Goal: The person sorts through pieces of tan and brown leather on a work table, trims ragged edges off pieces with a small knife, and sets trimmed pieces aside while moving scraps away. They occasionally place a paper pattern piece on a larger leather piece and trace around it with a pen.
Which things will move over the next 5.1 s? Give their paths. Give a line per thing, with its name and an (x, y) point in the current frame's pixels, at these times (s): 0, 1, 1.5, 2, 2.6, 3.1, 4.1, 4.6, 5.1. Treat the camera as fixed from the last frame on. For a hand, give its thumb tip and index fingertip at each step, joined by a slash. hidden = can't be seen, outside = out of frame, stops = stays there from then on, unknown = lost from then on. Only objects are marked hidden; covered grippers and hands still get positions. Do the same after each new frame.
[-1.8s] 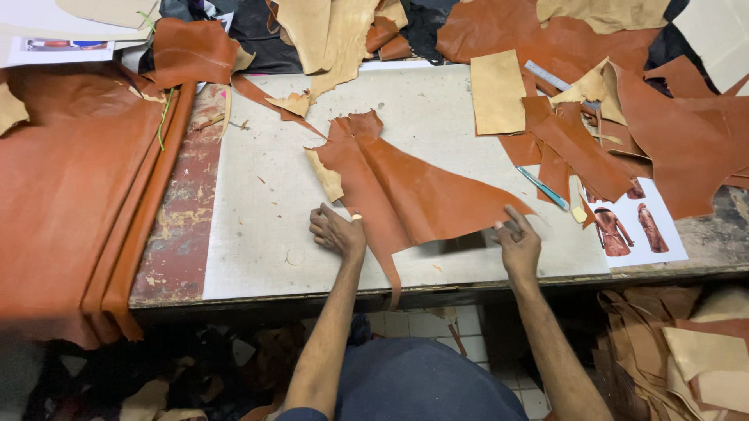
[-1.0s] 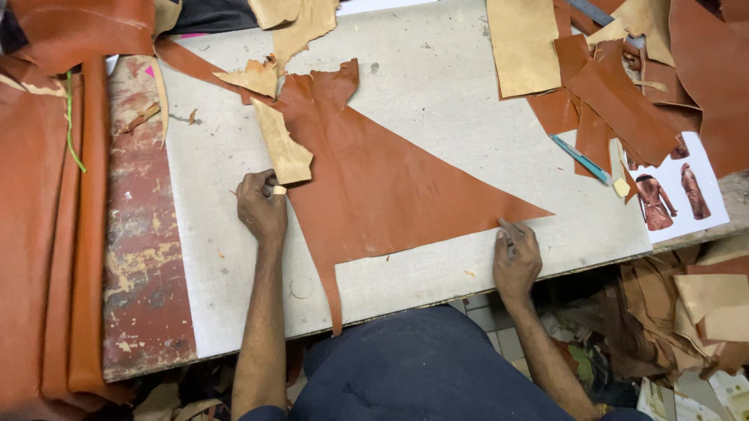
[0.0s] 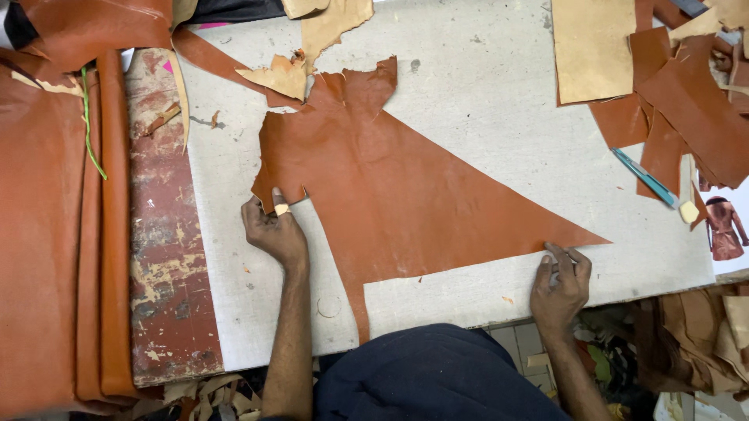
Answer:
tan five-sided pattern piece: (593, 46) (593, 46) (593, 46) (593, 46) (589, 13) (391, 203) (381, 229) (386, 226) (387, 226)
left hand: (274, 192)/(274, 194) (476, 289)/(467, 229) (403, 244)/(381, 204) (402, 240)/(367, 196) (383, 256)/(330, 255) (357, 265)/(326, 260) (322, 284)/(308, 276) (329, 262)/(319, 256) (345, 249)/(338, 222)
right hand: (548, 259)/(549, 244) (544, 257)/(557, 241) (539, 257)/(550, 239) (576, 161)/(578, 140) (554, 65)/(555, 40) (434, 206)/(409, 202) (389, 246)/(366, 236) stops

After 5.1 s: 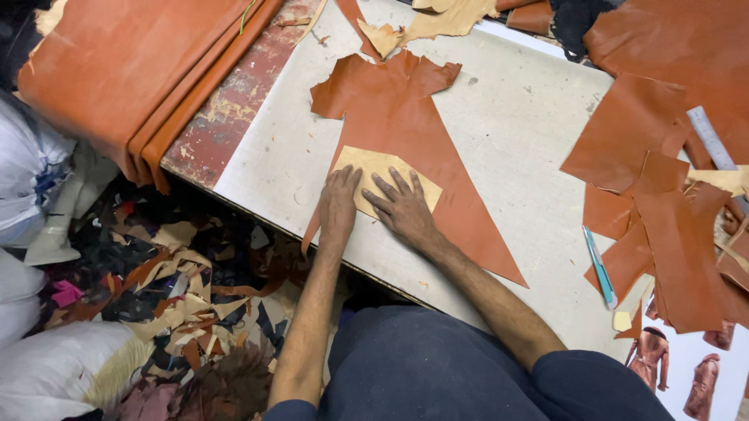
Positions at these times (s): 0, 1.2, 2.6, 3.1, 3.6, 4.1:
left hand: (347, 189)/(355, 165) (400, 211)/(382, 163) (409, 194)/(369, 155) (378, 192)/(354, 198) (411, 188)/(401, 155) (376, 176)/(355, 142)
right hand: (375, 210)/(364, 190) (416, 260)/(414, 238) (411, 257)/(416, 226) (432, 259)/(437, 234) (438, 264)/(439, 242) (436, 265)/(438, 246)

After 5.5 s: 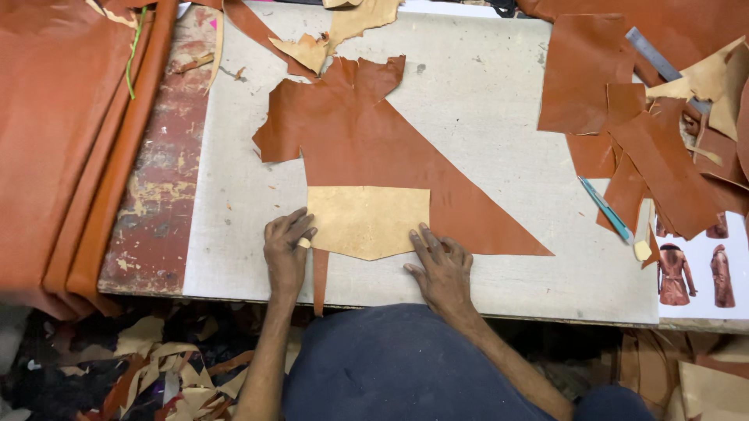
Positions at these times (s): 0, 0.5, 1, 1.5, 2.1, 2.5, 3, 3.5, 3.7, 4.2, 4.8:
tan five-sided pattern piece: (369, 220) (371, 215) (375, 213) (376, 210) (372, 209) (371, 212) (358, 219) (367, 217) (369, 216) (370, 213) (372, 205)
left hand: (315, 233)/(314, 217) (320, 232)/(312, 216) (310, 227)/(307, 208) (319, 221)/(312, 204) (346, 212)/(346, 187) (384, 235)/(376, 202) (381, 244)/(374, 210) (383, 244)/(377, 209) (383, 242)/(378, 208) (383, 229)/(390, 197) (347, 206)/(379, 190)
right hand: (405, 270)/(412, 237) (409, 265)/(420, 229) (412, 263)/(416, 232) (411, 260)/(416, 228) (406, 263)/(412, 230) (422, 242)/(439, 230) (397, 248)/(400, 244) (424, 242)/(427, 220) (427, 240)/(428, 221) (428, 231)/(426, 214) (427, 220)/(426, 208)

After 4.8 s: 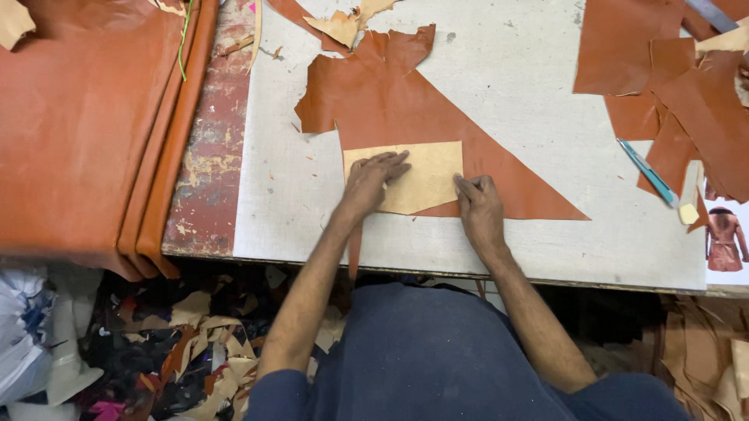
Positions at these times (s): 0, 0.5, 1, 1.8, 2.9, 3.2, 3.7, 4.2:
tan five-sided pattern piece: (404, 177) (401, 173) (400, 169) (399, 171) (410, 185) stops
teal utility knife: (648, 173) (648, 173) (648, 173) (611, 159) (475, 173) (481, 253) (477, 218) (487, 205)
left hand: (379, 179)/(411, 163) (402, 170)/(438, 170) (384, 175)/(445, 170) (389, 171)/(450, 171) (413, 187)/(467, 187) (401, 188)/(466, 186) (405, 186)/(471, 186) (411, 192)/(471, 188)
right hand: (458, 191)/(457, 178) (456, 186)/(455, 173) (505, 184)/(506, 161) (603, 157)/(617, 149) (473, 176)/(477, 165) (477, 261)/(481, 243) (440, 228)/(430, 223) (450, 223)/(446, 220)

